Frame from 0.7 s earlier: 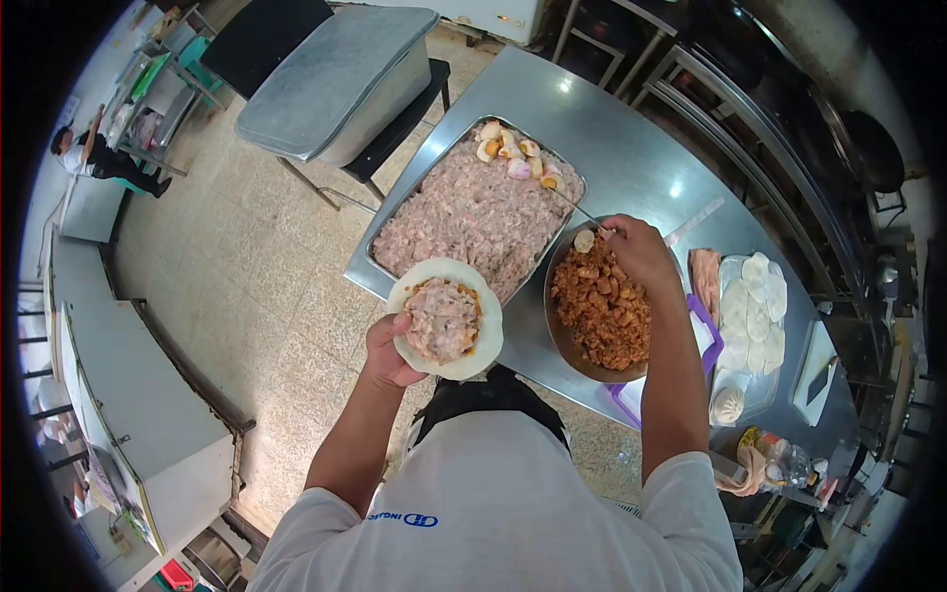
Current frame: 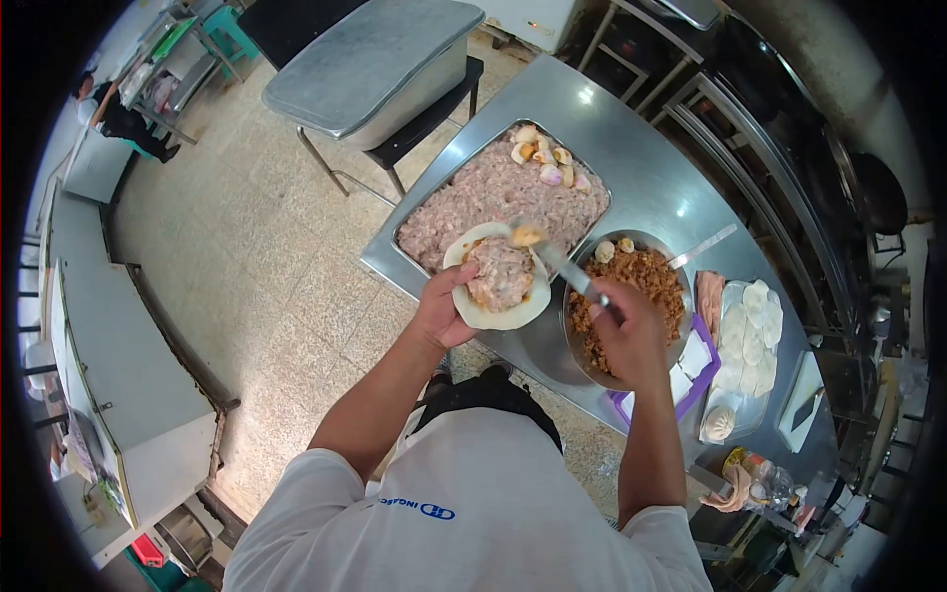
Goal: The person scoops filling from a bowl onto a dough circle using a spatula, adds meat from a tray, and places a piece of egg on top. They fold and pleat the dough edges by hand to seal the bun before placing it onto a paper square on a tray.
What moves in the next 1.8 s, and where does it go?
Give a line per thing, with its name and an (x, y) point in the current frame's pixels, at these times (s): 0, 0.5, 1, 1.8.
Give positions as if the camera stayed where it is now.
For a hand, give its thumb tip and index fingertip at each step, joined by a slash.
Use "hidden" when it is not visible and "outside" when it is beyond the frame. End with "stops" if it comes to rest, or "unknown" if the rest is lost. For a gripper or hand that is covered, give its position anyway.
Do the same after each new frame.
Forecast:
dough circle with meat filling: (497, 277) (462, 302) (436, 315) (500, 373)
flat metal spatula: (568, 269) (512, 328) (485, 356) (566, 385)
piece of boiled egg: (525, 235) (469, 292) (447, 314) (500, 375)
left hand: (469, 260)/(501, 242) (437, 295)/(478, 273) (407, 312)/(450, 285) (469, 352)/(517, 339)
right hand: (598, 303)/(601, 280) (560, 363)/(545, 337) (529, 390)/(518, 367) (612, 406)/(609, 393)

